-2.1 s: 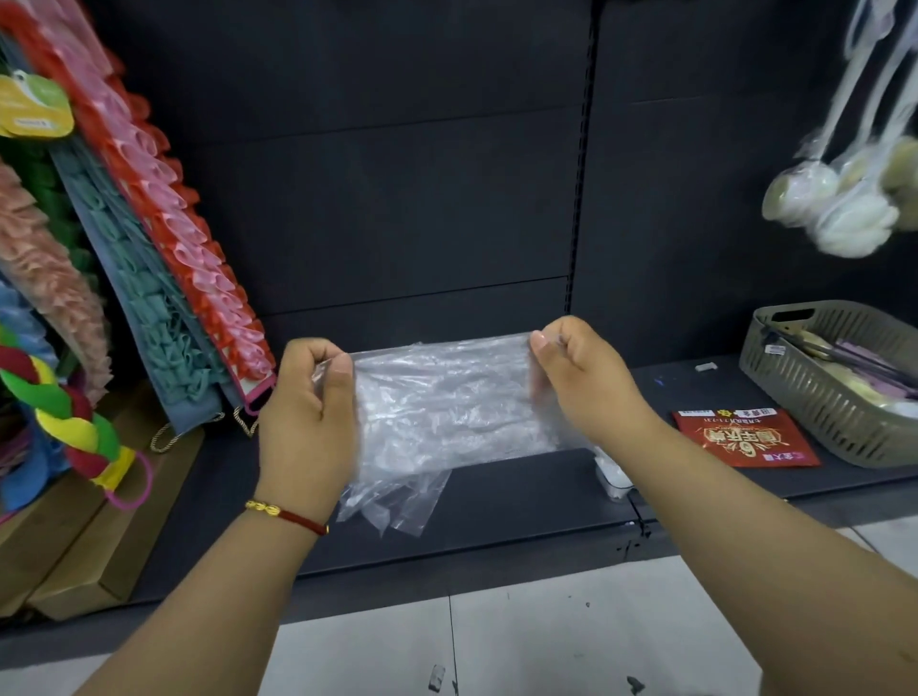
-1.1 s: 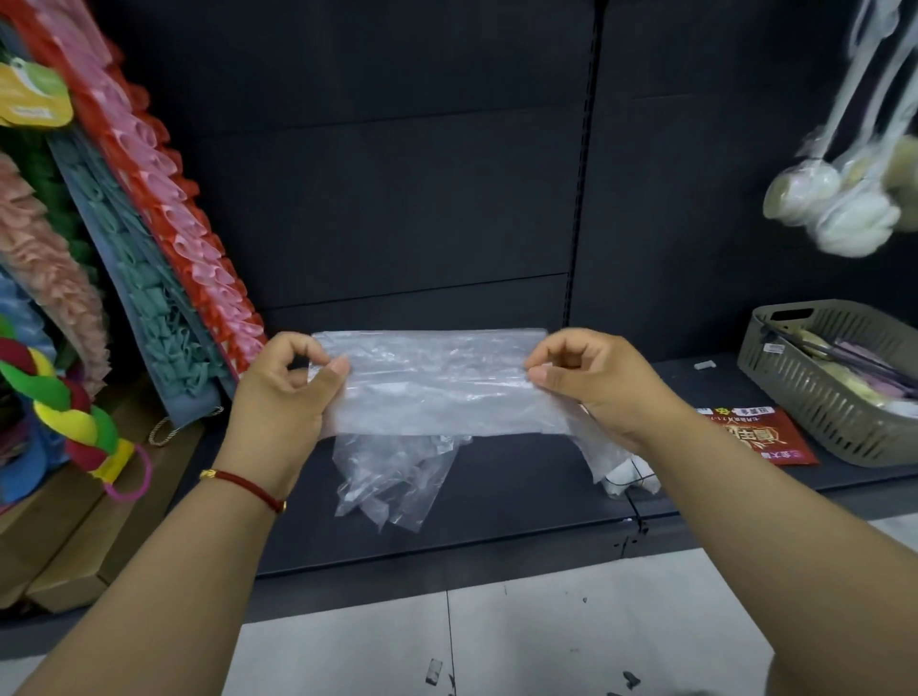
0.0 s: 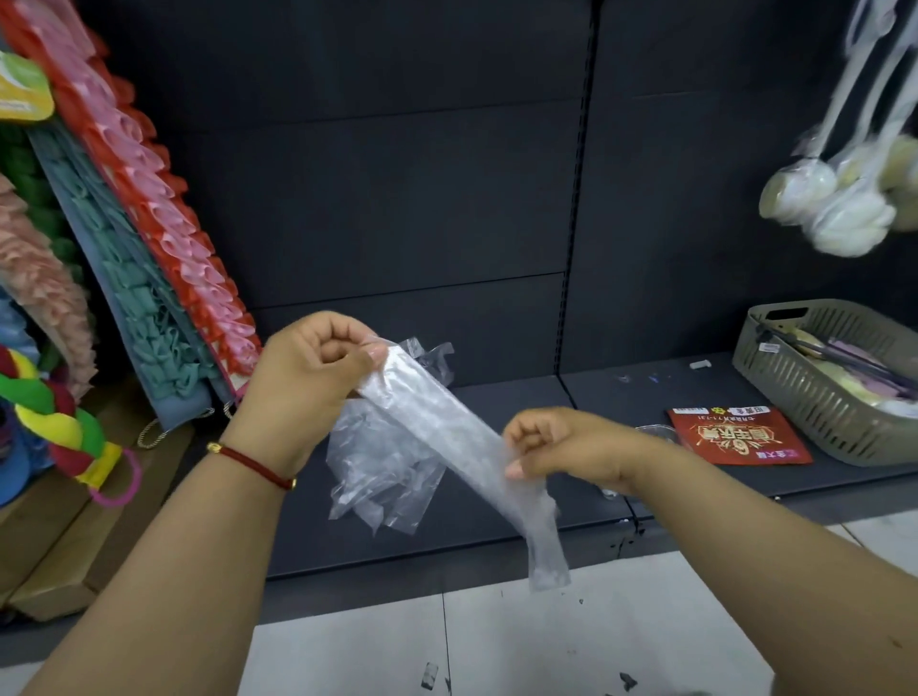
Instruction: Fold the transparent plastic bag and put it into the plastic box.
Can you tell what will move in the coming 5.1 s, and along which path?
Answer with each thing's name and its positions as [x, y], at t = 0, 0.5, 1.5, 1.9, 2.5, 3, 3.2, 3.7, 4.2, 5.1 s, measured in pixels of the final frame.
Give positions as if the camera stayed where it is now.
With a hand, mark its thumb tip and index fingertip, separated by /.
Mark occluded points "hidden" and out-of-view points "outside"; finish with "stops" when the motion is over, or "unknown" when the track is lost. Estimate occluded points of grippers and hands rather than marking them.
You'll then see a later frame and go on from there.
transparent plastic bag: [462, 438] [483, 445] [372, 383] [378, 385] [383, 391] [391, 395] [391, 394] [384, 395] [468, 410] [494, 425]
left hand: [381, 350]/[376, 350] [445, 360]/[460, 379] [295, 347]/[305, 364] [311, 353]/[318, 369] [314, 362]/[312, 369] [327, 366]/[338, 388] [322, 361]/[328, 385] [322, 360]/[331, 388] [428, 337]/[444, 354] [483, 387]/[486, 400]
right hand: [504, 478]/[501, 463] [473, 458]/[469, 446] [512, 412]/[520, 422] [498, 419]/[509, 426] [496, 452]/[503, 391] [536, 410]/[518, 416] [527, 423]/[499, 397] [519, 455]/[542, 448] [474, 450]/[476, 416] [495, 400]/[495, 420]

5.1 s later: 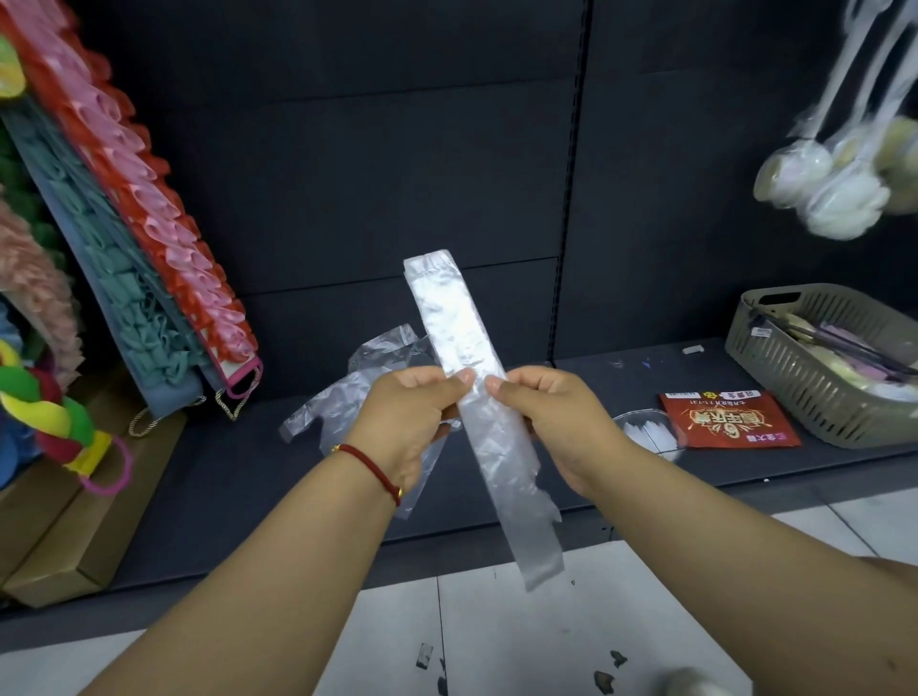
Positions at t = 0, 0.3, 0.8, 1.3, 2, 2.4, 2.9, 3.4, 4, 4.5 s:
transparent plastic bag: [485, 409] [490, 413] [534, 438] [490, 412] [488, 412] [473, 421] [465, 379] [475, 355] [498, 377] [486, 368]
left hand: [473, 371]/[476, 384] [481, 376]/[487, 387] [445, 330]/[509, 360] [462, 338]/[485, 348] [468, 345]/[449, 384] [450, 339]/[443, 344] [459, 366]/[462, 390] [478, 378]/[454, 400] [490, 387]/[473, 412] [483, 375]/[481, 391]
right hand: [485, 384]/[486, 404] [488, 372]/[489, 401] [503, 364]/[500, 384] [482, 381]/[499, 393] [481, 386]/[497, 398] [466, 412]/[483, 411] [488, 359]/[493, 382] [509, 405]/[489, 408] [493, 404]/[496, 331] [493, 376]/[499, 369]

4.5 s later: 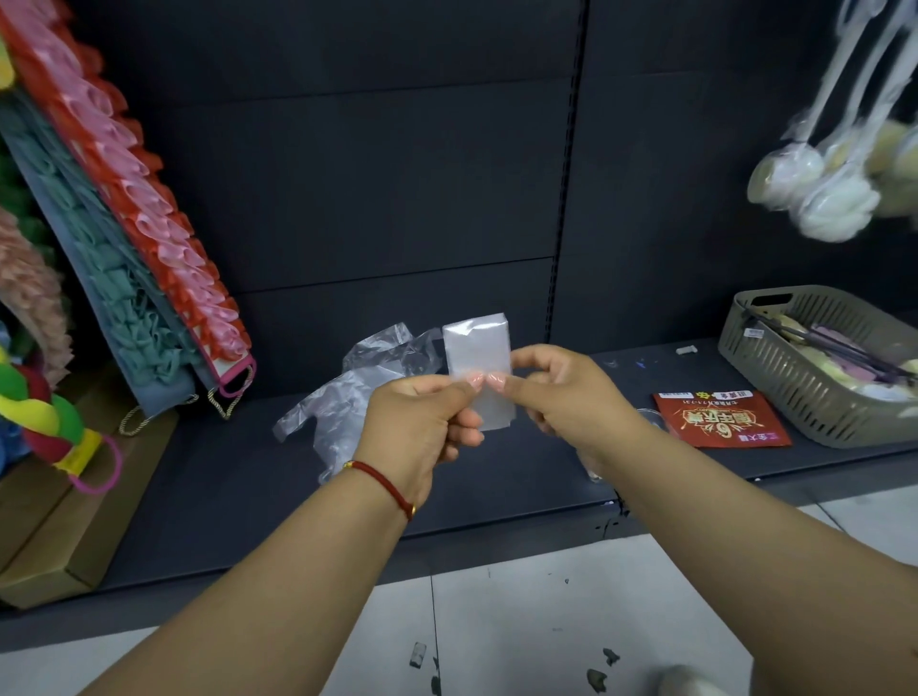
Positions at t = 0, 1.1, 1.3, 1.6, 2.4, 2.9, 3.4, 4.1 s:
transparent plastic bag: [480, 367] [493, 366] [505, 371] [534, 376] [651, 355] [670, 373] [683, 405] [665, 425]
left hand: [477, 374]/[476, 390] [478, 343]/[483, 343] [490, 348]/[492, 348] [521, 344]/[498, 329] [637, 299]/[635, 350] [655, 348]/[658, 370] [659, 437]/[659, 420] [678, 460]/[675, 442]
right hand: [488, 375]/[494, 368] [507, 366]/[511, 385] [515, 352]/[530, 363] [541, 330]/[552, 353] [649, 307]/[655, 336] [684, 361]/[689, 366] [700, 398]/[699, 403] [680, 418]/[680, 424]

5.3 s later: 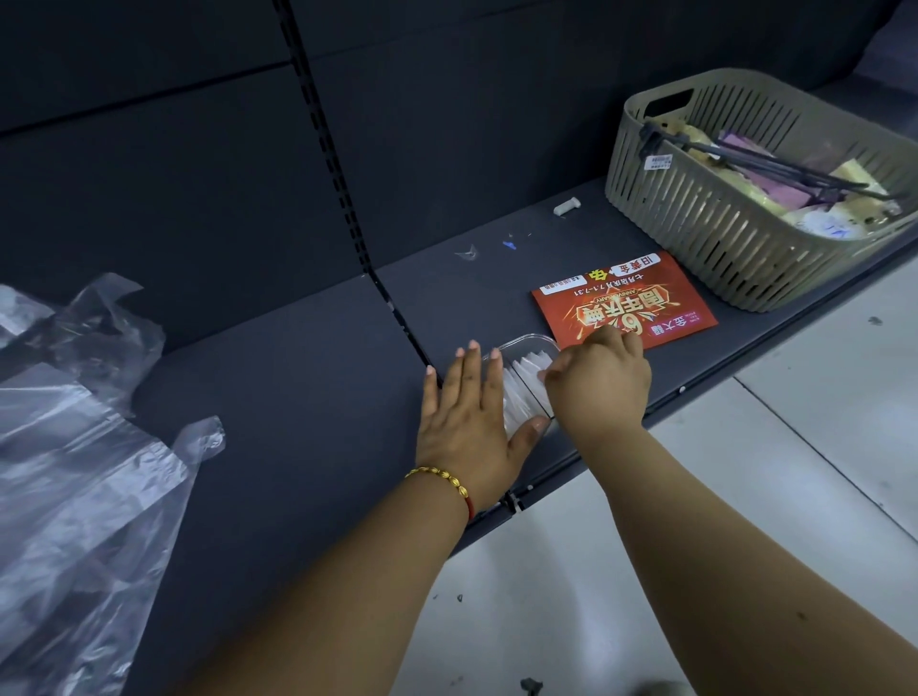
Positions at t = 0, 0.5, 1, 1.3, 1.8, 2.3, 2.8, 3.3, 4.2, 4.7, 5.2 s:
transparent plastic bag: [60, 502] [60, 502] [10, 497] outside outside outside outside outside outside outside outside
left hand: [542, 412]/[491, 343] [382, 450]/[331, 399] [77, 567]/[75, 540] outside unknown
right hand: [562, 359]/[565, 363] [464, 368]/[471, 364] [203, 639]/[219, 553] [199, 627]/[220, 546] outside unknown

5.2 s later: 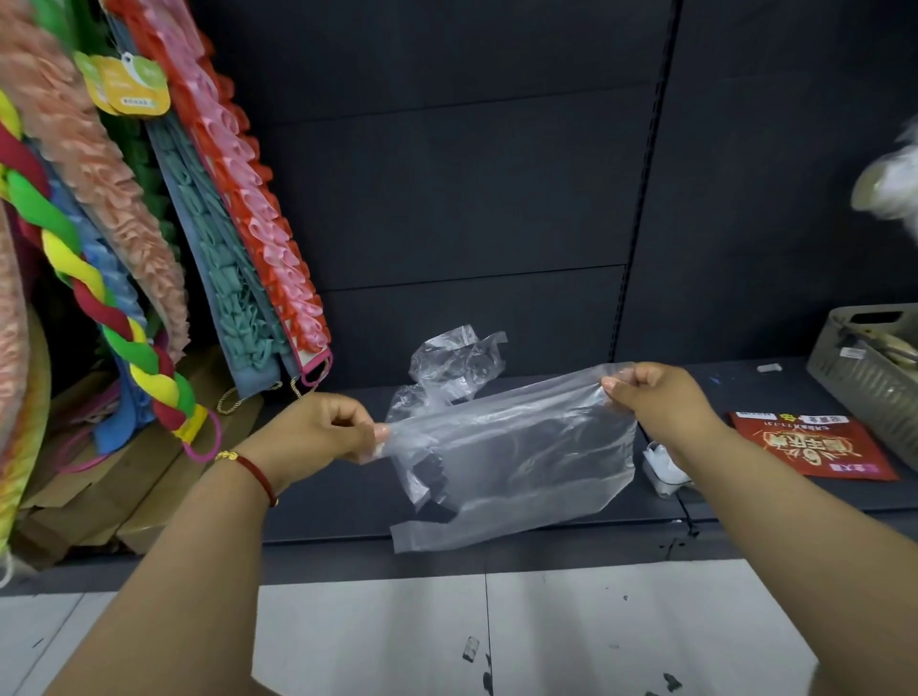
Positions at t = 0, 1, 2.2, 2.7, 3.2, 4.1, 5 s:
transparent plastic bag: [516, 456] [520, 433] [559, 496] [499, 427] [515, 422] [520, 402] [512, 397]
left hand: [396, 438]/[371, 448] [528, 406]/[519, 390] [514, 432]/[496, 429] [423, 356]/[421, 364] [421, 365]/[432, 360] [428, 356]/[429, 372] [414, 366]/[425, 376]
right hand: [602, 380]/[605, 397] [515, 411]/[526, 414] [546, 419]/[553, 418] [657, 338]/[615, 352] [592, 371]/[636, 305] [603, 343]/[601, 361] [589, 365]/[581, 361]

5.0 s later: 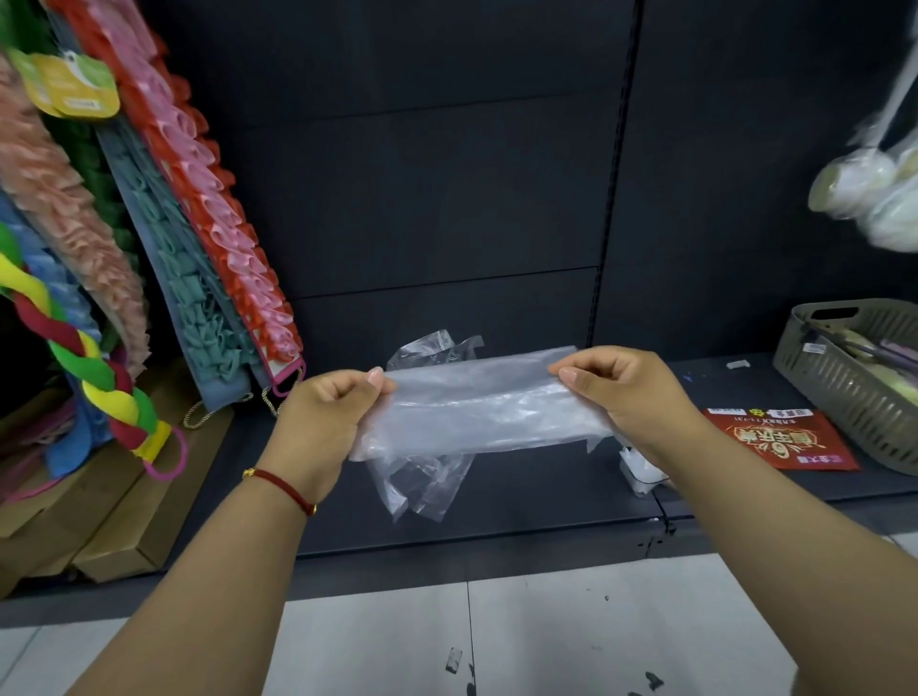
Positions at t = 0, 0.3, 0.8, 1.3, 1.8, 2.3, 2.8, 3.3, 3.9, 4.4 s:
transparent plastic bag: [483, 405] [481, 401] [483, 399] [478, 414] [502, 473] [474, 449] [470, 446] [495, 437] [502, 436] [549, 463]
left hand: [383, 376]/[395, 386] [404, 421]/[404, 382] [397, 409]/[400, 381] [384, 373]/[389, 385] [446, 370]/[439, 373] [436, 360]/[419, 406] [440, 362]/[400, 409] [482, 413]/[484, 427] [482, 397]/[496, 408] [465, 368]/[527, 382]
right hand: [560, 370]/[552, 366] [552, 392]/[551, 361] [560, 389]/[555, 365] [549, 408]/[564, 416] [482, 474]/[501, 476] [489, 513]/[500, 504] [479, 465]/[497, 476] [490, 411]/[500, 435] [511, 390]/[506, 416] [520, 383]/[509, 403]

